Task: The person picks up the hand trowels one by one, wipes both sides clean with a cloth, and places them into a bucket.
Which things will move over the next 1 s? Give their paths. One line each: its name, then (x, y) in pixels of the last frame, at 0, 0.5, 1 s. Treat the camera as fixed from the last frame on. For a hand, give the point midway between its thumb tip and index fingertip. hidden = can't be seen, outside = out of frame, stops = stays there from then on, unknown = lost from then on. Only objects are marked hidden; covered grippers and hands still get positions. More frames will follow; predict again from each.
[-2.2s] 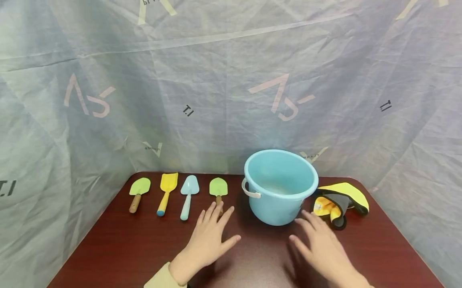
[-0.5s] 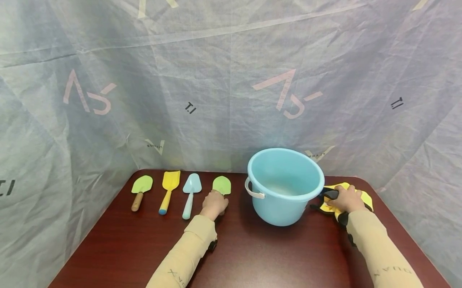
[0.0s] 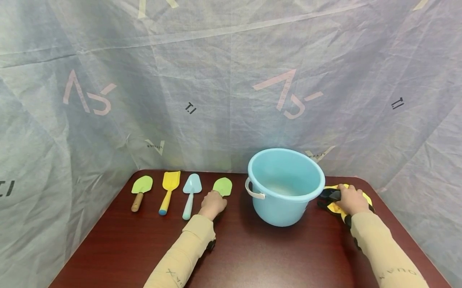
right hand: (338, 197) (341, 196) (346, 186)

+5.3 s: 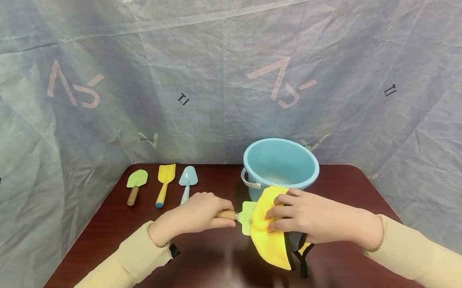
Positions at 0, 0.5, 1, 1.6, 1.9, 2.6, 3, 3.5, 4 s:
green trowel with wooden handle: (246, 218) (240, 219) (234, 220) (227, 215) (227, 212) (235, 214) (239, 214) (229, 212) (231, 214)
yellow cloth with black trim: (279, 227) (287, 228) (294, 229) (302, 230) (308, 222) (292, 204) (273, 206) (262, 213) (263, 220)
left hand: (233, 223) (227, 223) (221, 225) (211, 222) (210, 220) (218, 220) (225, 222) (231, 222) (231, 222)
right hand: (281, 230) (292, 225) (300, 225) (308, 225) (318, 220) (299, 203) (277, 204) (263, 217) (265, 221)

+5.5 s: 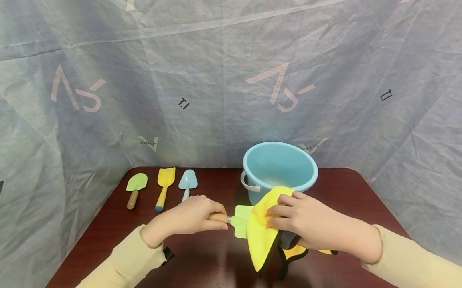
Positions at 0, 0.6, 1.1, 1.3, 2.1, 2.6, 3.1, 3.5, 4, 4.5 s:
green trowel with wooden handle: (240, 222) (235, 220) (229, 218) (229, 218) (226, 213) (234, 213) (240, 216) (235, 216) (233, 217) (236, 220)
yellow cloth with black trim: (276, 227) (284, 226) (290, 225) (294, 225) (307, 218) (293, 217) (277, 216) (268, 222) (266, 228) (269, 230)
left hand: (225, 227) (220, 226) (212, 224) (210, 224) (207, 220) (216, 221) (223, 223) (226, 223) (229, 225) (230, 226)
right hand: (279, 229) (287, 234) (292, 233) (294, 233) (314, 211) (302, 210) (283, 210) (273, 216) (271, 222) (273, 226)

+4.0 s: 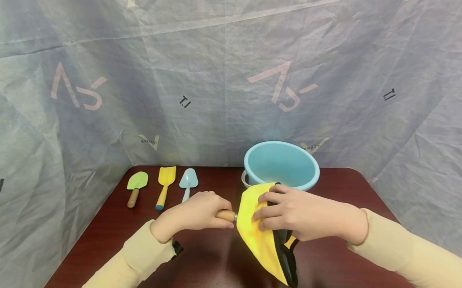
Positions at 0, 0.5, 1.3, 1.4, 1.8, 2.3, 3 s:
green trowel with wooden handle: (234, 217) (237, 219) (246, 222) (245, 221) (242, 222) (235, 222) (224, 215)
yellow cloth with black trim: (267, 228) (270, 230) (279, 230) (280, 230) (288, 230) (295, 231) (305, 234)
left hand: (230, 225) (231, 226) (229, 226) (229, 226) (224, 226) (219, 227) (205, 222)
right hand: (273, 223) (275, 226) (283, 225) (284, 226) (294, 225) (302, 226) (317, 230)

